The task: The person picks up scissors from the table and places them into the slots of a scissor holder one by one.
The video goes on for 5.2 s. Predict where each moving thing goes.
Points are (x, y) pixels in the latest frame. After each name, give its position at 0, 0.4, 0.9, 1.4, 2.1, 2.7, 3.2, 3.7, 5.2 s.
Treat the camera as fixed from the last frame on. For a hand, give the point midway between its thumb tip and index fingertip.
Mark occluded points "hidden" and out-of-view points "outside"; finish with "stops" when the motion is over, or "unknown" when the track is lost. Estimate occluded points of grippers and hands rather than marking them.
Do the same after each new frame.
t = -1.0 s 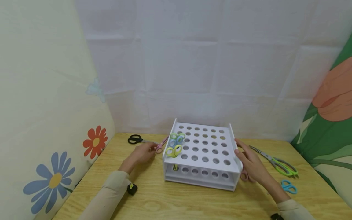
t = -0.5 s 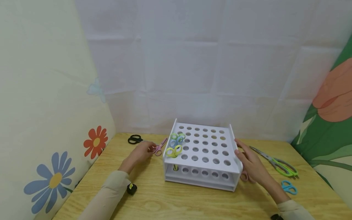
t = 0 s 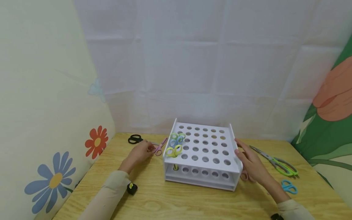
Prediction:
small pink scissors: (159, 147) (160, 147) (160, 147) (160, 146) (159, 143) (159, 139) (159, 139) (157, 142) (153, 131)
left hand: (148, 152) (148, 153) (147, 154) (148, 151) (149, 143) (148, 138) (146, 135) (145, 135) (142, 122)

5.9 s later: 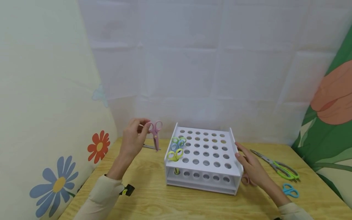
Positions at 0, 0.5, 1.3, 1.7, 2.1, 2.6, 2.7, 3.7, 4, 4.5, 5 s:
small pink scissors: (155, 132) (161, 132) (173, 136) (180, 142) (184, 147) (186, 152) (186, 152) (185, 157) stops
left hand: (144, 123) (147, 124) (157, 129) (165, 135) (171, 142) (177, 149) (176, 150) (175, 155) (175, 157) (174, 151) (169, 143)

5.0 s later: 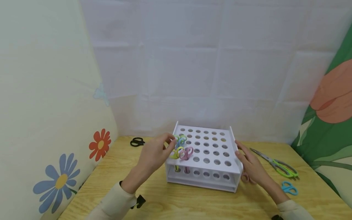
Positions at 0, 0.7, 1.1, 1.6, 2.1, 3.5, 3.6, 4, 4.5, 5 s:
left hand: (170, 142) (156, 133) (147, 133) (142, 137) (137, 138) (128, 151) (127, 151) (126, 148) (128, 147) (129, 145)

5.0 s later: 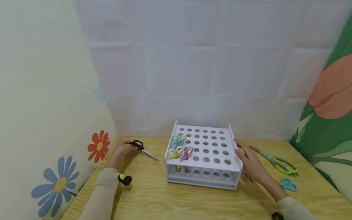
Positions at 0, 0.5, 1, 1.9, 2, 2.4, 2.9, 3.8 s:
black-handled scissors: (141, 149) (144, 142) (146, 142) (147, 138) (147, 137) (148, 134) (154, 131) (162, 120)
left hand: (128, 145) (131, 138) (133, 135) (134, 129) (134, 128) (136, 127) (142, 124) (139, 116)

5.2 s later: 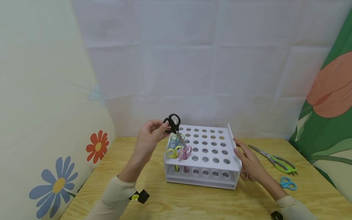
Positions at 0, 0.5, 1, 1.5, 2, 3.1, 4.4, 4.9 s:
black-handled scissors: (175, 129) (178, 133) (183, 139) (184, 142) stops
left hand: (160, 125) (165, 129) (170, 134) (172, 136) (172, 134) (165, 135) stops
right hand: (228, 143) (228, 143) (229, 143) (229, 143) (228, 143) (228, 143) (231, 145) (243, 148)

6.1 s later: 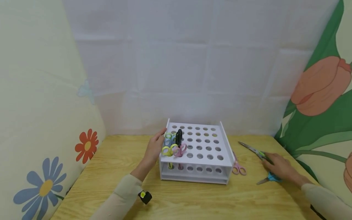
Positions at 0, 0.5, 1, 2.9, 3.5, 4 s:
right hand: (257, 157) (263, 159) (269, 159) (270, 157) (270, 160) (268, 165)

